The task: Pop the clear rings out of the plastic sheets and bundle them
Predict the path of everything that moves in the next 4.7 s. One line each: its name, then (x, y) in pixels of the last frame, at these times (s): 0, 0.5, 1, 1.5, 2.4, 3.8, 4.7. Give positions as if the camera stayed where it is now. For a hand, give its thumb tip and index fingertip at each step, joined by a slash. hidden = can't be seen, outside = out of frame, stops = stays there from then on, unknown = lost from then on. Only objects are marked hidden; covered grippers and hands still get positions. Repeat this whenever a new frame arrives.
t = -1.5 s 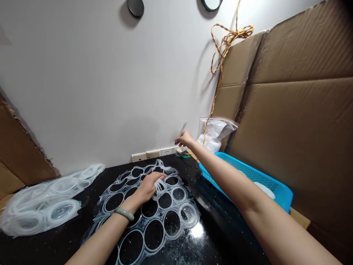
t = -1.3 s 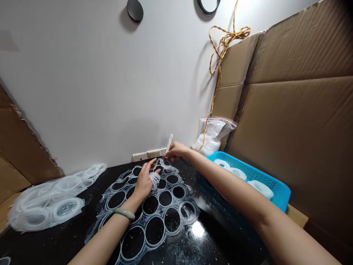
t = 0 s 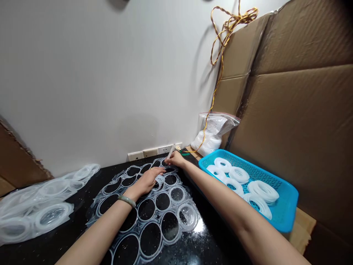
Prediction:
thin white stick tool: (170, 153) (171, 154) (171, 154) (171, 156) (167, 152) (152, 169) hidden
bunch of clear rings: (159, 180) (159, 181) (159, 181) (160, 181) (159, 182) (129, 207) (100, 230)
left hand: (157, 177)/(167, 172) (156, 178)/(167, 172) (155, 178)/(168, 172) (160, 176)/(169, 172) (161, 175)/(168, 172) (141, 186)/(146, 180) (114, 210)/(119, 201)
right hand: (164, 162)/(166, 162) (163, 163)/(165, 163) (164, 163)/(165, 163) (164, 164)/(165, 164) (165, 152)/(167, 155) (141, 182)/(146, 181) (179, 178)/(178, 181)

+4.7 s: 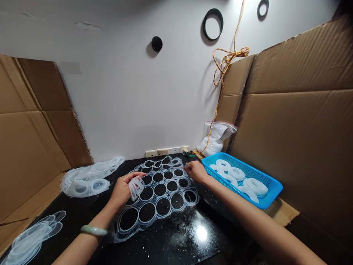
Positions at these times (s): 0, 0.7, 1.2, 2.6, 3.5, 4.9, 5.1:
clear plastic sheet with round holes: (157, 193) (162, 194) (126, 200) (39, 242) (37, 231) stops
bunch of clear rings: (136, 188) (124, 207) (140, 241) (154, 244) (158, 188) (145, 191) (146, 191)
left hand: (144, 176)/(145, 175) (129, 196)/(136, 196) (150, 227)/(151, 226) (153, 247)/(161, 239) (161, 186)/(161, 177) (148, 183)/(144, 180) (149, 184)/(145, 182)
right hand: (186, 169)/(185, 172) (173, 175)/(168, 161) (108, 184)/(107, 184) (4, 254)/(3, 226) (163, 186)/(160, 184) (171, 185)/(169, 185) (173, 184)/(173, 184)

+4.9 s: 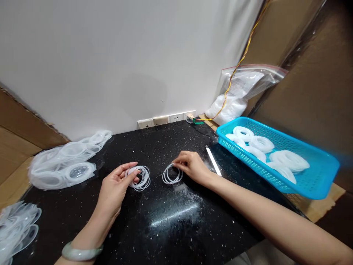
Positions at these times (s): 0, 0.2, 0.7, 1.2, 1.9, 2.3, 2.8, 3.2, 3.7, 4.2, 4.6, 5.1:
bunch of clear rings: (140, 178) (141, 178) (141, 180) (143, 180) (149, 174) (159, 166) (157, 163) (156, 158) (153, 161) (163, 185) (148, 193) (126, 184)
bunch of clear rings: (173, 174) (174, 173) (176, 170) (175, 169) (175, 166) (174, 167) (172, 167) (170, 166) (171, 166) (176, 165) stops
left hand: (142, 170)/(137, 163) (143, 171)/(139, 165) (144, 172)/(141, 167) (151, 174)/(151, 173) (159, 164)/(158, 166) (172, 162)/(167, 162) (170, 157)/(167, 159) (167, 150)/(164, 152) (161, 155)/(162, 148) (166, 178)/(166, 165) (145, 186)/(146, 172) (127, 183)/(128, 171)
right hand: (175, 165)/(172, 165) (177, 163)/(177, 163) (180, 155)/(180, 156) (186, 155)/(182, 155) (191, 149)/(188, 148) (186, 149)/(185, 149) (186, 149)/(185, 150) (185, 152)/(183, 153) (182, 153)/(180, 154) (168, 175)/(164, 176) (152, 183)/(145, 183) (140, 180)/(139, 180)

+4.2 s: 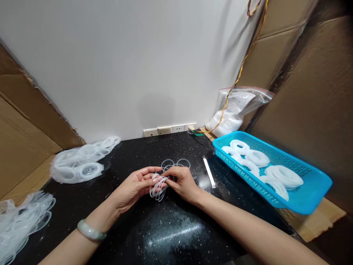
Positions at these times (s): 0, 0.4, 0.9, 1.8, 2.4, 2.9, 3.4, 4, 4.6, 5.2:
bunch of clear rings: (158, 186) (145, 193) (128, 184) (110, 182) (107, 180) (113, 180) (115, 181) (115, 182) (116, 180) (117, 180)
bunch of clear rings: hidden hidden (141, 190) (140, 185) (146, 177) (148, 175) (147, 173) (152, 170) (151, 166) (150, 166)
left hand: (161, 180)/(163, 169) (143, 185)/(146, 175) (129, 182)/(130, 173) (105, 176)/(116, 162) (106, 171)/(115, 167) (113, 172)/(120, 170) (115, 173)/(122, 171) (116, 173)/(123, 172) stops
right hand: (164, 179)/(160, 179) (149, 184)/(144, 184) (140, 182)/(139, 182) (139, 173)/(136, 174) (145, 165)/(145, 166) (148, 158)/(148, 158) (151, 157)/(150, 156) (160, 149)/(161, 153) (164, 149)/(164, 148) (166, 147)/(169, 148)

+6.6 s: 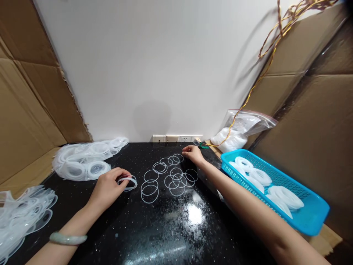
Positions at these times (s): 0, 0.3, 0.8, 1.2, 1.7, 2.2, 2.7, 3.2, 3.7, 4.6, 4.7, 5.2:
bunch of clear rings: (129, 183) (137, 197) (162, 221) (166, 219) (173, 217) (178, 213) (179, 213) (181, 211) (180, 211) (178, 212) (178, 212) (182, 213)
left hand: (130, 178)/(131, 178) (145, 191)/(141, 195) (160, 210)/(158, 213) (156, 199)/(155, 201) (158, 215)/(162, 217) (156, 211)/(157, 214) (162, 209)/(163, 206) (167, 199)/(166, 203) (165, 201)/(163, 196) (163, 203)/(163, 201) (161, 202)/(162, 203) (142, 188)/(142, 190)
right hand: (182, 154)/(182, 152) (148, 199)/(147, 179) (163, 212)/(163, 217) (170, 210)/(167, 209) (183, 208)/(182, 210) (193, 202)/(189, 202) (194, 198)/(189, 199) (196, 193)/(196, 195) (196, 197)/(194, 192) (189, 208)/(188, 202) stops

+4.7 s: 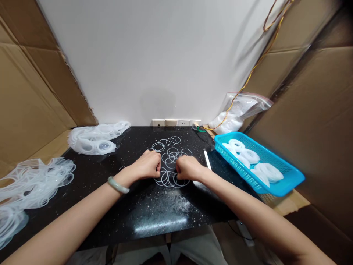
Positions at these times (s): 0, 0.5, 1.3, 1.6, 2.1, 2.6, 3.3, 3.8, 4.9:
bunch of clear rings: (171, 179) (174, 180) (171, 181) (170, 182) (168, 181) (169, 182) (174, 163) (172, 160) (171, 160)
left hand: (157, 172)/(158, 172) (141, 161)/(141, 163) (146, 169)/(147, 163) (143, 169)/(145, 168) (145, 160)/(148, 156) (144, 155)/(146, 156) (148, 142)/(155, 138) (152, 140)/(152, 141) (145, 166)/(147, 166)
right hand: (180, 176)/(180, 173) (180, 175)/(179, 175) (175, 175)/(173, 174) (174, 175)/(172, 174) (171, 175)/(166, 174) (172, 175)/(166, 174) (176, 159)/(174, 159) (173, 154)/(172, 154) (172, 161)/(171, 152)

